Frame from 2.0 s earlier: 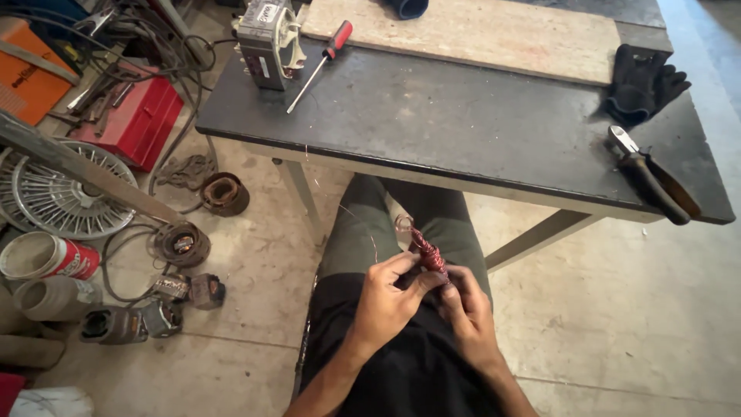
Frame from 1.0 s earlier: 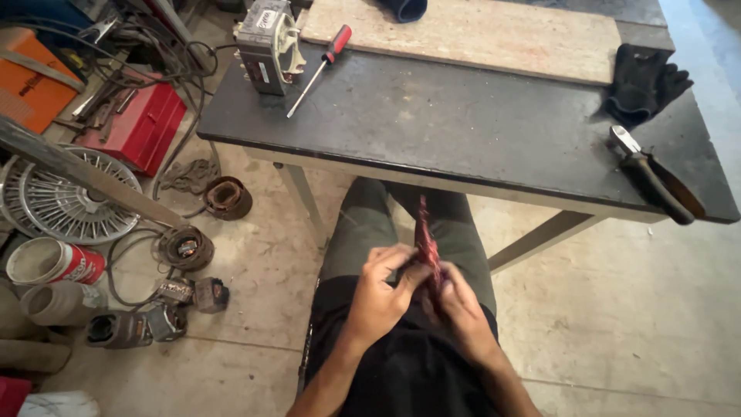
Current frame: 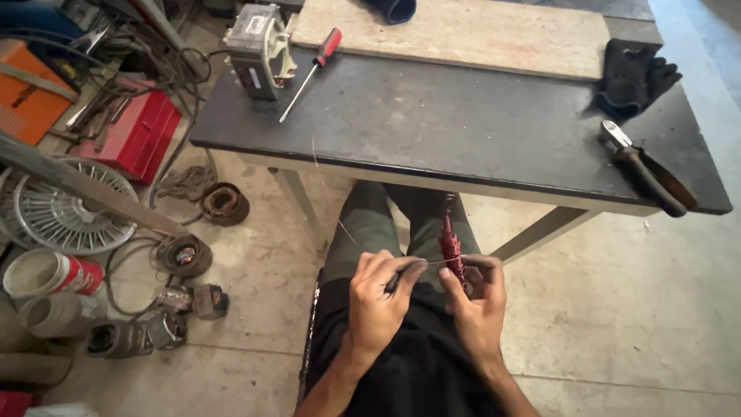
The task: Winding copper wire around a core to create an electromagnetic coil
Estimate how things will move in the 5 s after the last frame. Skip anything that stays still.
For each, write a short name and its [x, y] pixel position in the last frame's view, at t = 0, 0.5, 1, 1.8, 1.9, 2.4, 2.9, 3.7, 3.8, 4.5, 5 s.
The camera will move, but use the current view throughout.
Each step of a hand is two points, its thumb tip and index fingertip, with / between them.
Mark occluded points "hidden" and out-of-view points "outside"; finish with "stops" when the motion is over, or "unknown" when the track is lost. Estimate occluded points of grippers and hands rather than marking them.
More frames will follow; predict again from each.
wound copper wire bundle: [453, 255] [442, 261] [435, 271] [424, 261] [415, 245] [446, 200] [446, 162] [439, 138] [440, 137] [430, 136] [430, 150]
left hand: [422, 265]/[421, 262] [422, 263]/[420, 265] [427, 270]/[433, 261] [423, 260]/[426, 253] [420, 251]/[421, 240] [442, 196]/[433, 201] [440, 150]/[437, 153] [427, 126]/[424, 130] [429, 127]/[425, 133] [439, 130]/[426, 126] [419, 111]/[423, 119]
right hand: [443, 271]/[460, 264] [449, 282]/[440, 271] [447, 276]/[424, 298] [437, 271]/[417, 274] [427, 268]/[417, 250] [442, 211]/[456, 195] [450, 175]/[448, 167] [452, 146]/[442, 152] [455, 143]/[440, 152] [441, 149]/[428, 157] [440, 144]/[429, 165]

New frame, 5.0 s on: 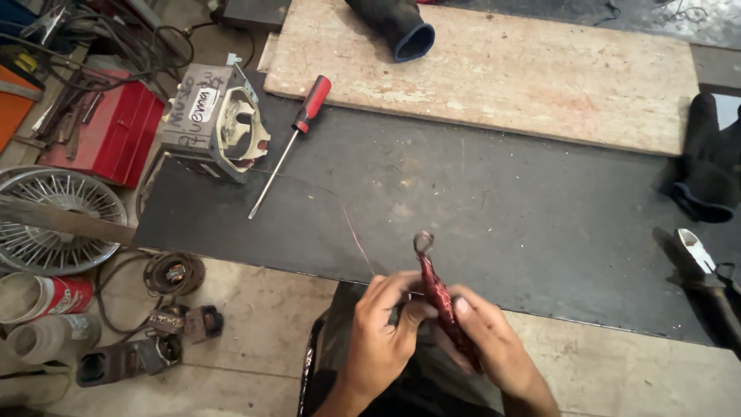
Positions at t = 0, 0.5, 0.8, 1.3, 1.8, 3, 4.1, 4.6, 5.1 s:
wound copper wire bundle: [441, 303] [433, 306] [416, 283] [405, 286] [404, 287] [400, 288] [430, 164] [368, 170] [389, 211]
left hand: [427, 304]/[432, 285] [422, 300]/[430, 289] [423, 303]/[405, 273] [392, 296]/[389, 280] [389, 293]/[380, 301] [357, 318]/[367, 285] [262, 317]/[274, 297] [239, 320]/[246, 305] [225, 328]/[240, 313]
right hand: [455, 306]/[439, 318] [447, 300]/[428, 332] [431, 302]/[415, 307] [426, 287]/[403, 296] [429, 287]/[405, 300] [399, 290]/[388, 254] [433, 176]/[448, 179] [377, 164]/[376, 122] [275, 166]/[288, 159]

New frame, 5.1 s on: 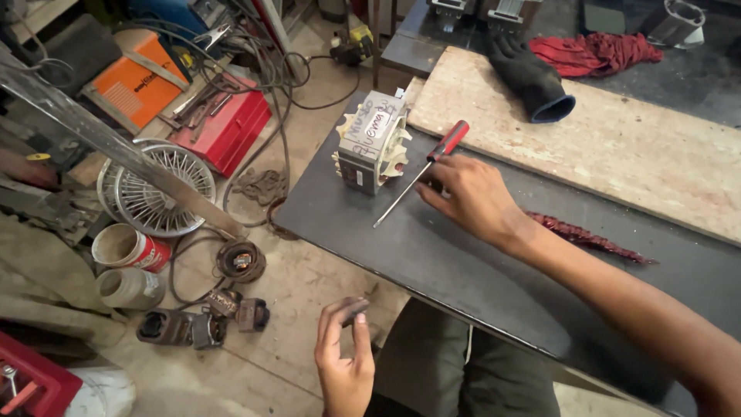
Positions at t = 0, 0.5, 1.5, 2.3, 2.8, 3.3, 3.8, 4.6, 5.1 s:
red-handled screwdriver: [430, 163] [430, 163] [418, 175] [454, 175] [473, 220] [488, 237] stops
left hand: [356, 315]/[368, 306] [346, 322]/[358, 312] [334, 109]/[332, 116] [326, 126]/[333, 131] [310, 130]/[312, 133] [319, 127]/[333, 132] [324, 107]/[340, 122] [347, 133]/[358, 119] [332, 136]/[331, 134]
right hand: [419, 187]/[429, 183] [460, 134]/[476, 146] [416, 166]/[422, 162] [515, 176]/[485, 139] [407, 189]/[413, 154] [401, 159]/[413, 166] [461, 164]/[474, 182] [409, 154]/[408, 164] [406, 166]/[408, 157]

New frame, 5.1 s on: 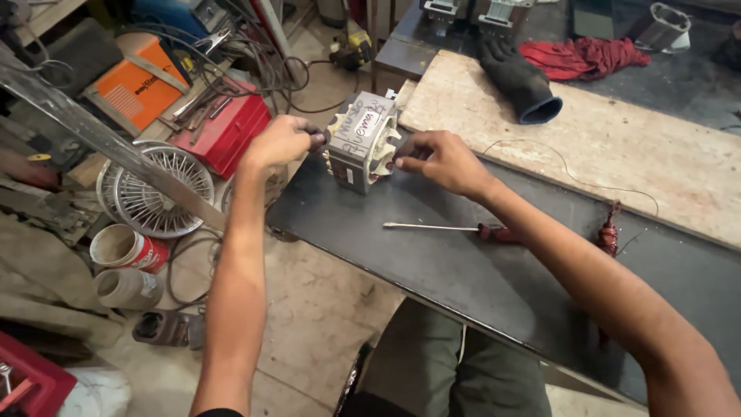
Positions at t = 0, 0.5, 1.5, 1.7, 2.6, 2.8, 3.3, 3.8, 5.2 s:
wound copper wire bundle: [609, 241] [609, 241] [609, 241] [609, 241] [609, 241] [609, 241] [609, 241] [609, 241] outside
left hand: [325, 139]/[325, 137] [319, 137]/[316, 137] [330, 134]/[336, 116] [330, 134]/[330, 114] [342, 137]/[344, 139] [343, 122]/[344, 115] [326, 128]/[326, 119] [297, 139]/[292, 123] outside
right hand: [395, 167]/[398, 159] [379, 166]/[388, 158] [517, 170]/[500, 137] [421, 181]/[420, 175] [391, 173]/[396, 163] [395, 163]/[397, 155] [525, 174]/[513, 180] [635, 224]/[607, 197] outside

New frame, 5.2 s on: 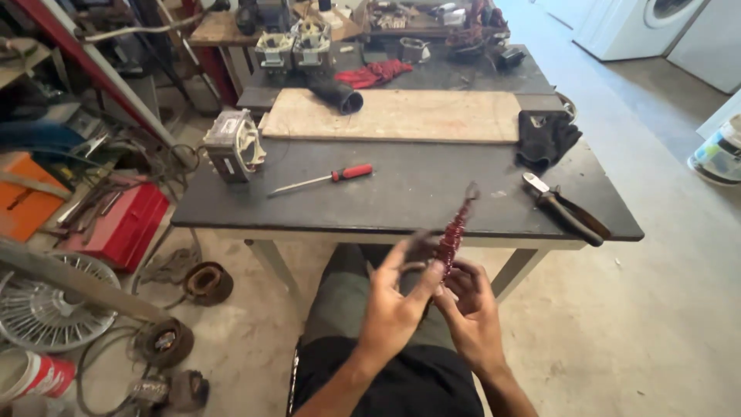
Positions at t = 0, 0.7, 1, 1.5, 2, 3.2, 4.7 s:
wound copper wire bundle: [448, 249] [407, 299] [399, 301] [409, 306] [398, 317] [400, 314] [385, 333]
left hand: [440, 264]/[438, 236] [393, 277]/[412, 276] [386, 283]/[404, 281] [396, 301]/[403, 285] [375, 311]/[379, 291] [387, 325]/[389, 306] [390, 341]/[390, 326]
right hand: [436, 290]/[449, 263] [430, 330]/[409, 301] [413, 329]/[412, 316] [431, 325]/[405, 338] [418, 334]/[403, 324] [418, 338]/[424, 314] [413, 342]/[396, 362]

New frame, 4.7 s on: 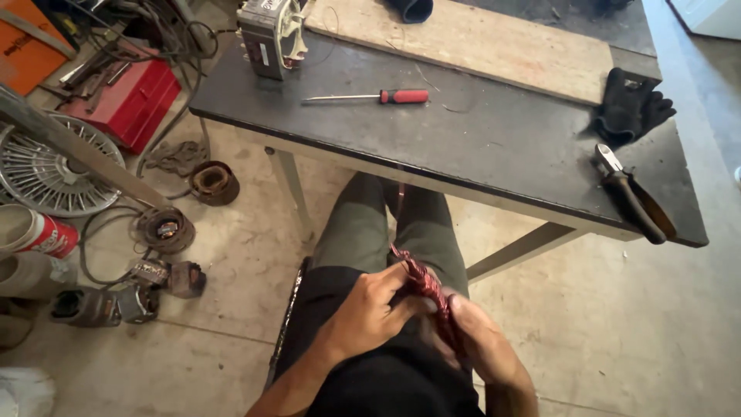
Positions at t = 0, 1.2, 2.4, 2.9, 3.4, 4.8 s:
wound copper wire bundle: [431, 290] [426, 280] [426, 282] [430, 278] [438, 263] [425, 266]
left hand: [432, 299]/[433, 281] [421, 281]/[427, 264] [425, 288]/[416, 271] [422, 283]/[432, 263] [417, 266]/[419, 261] [428, 283]/[434, 276]
right hand: [451, 303]/[424, 316] [444, 297]/[426, 267] [446, 294]/[421, 296] [446, 293]/[425, 287] [444, 288]/[440, 270] [438, 298]/[421, 289]

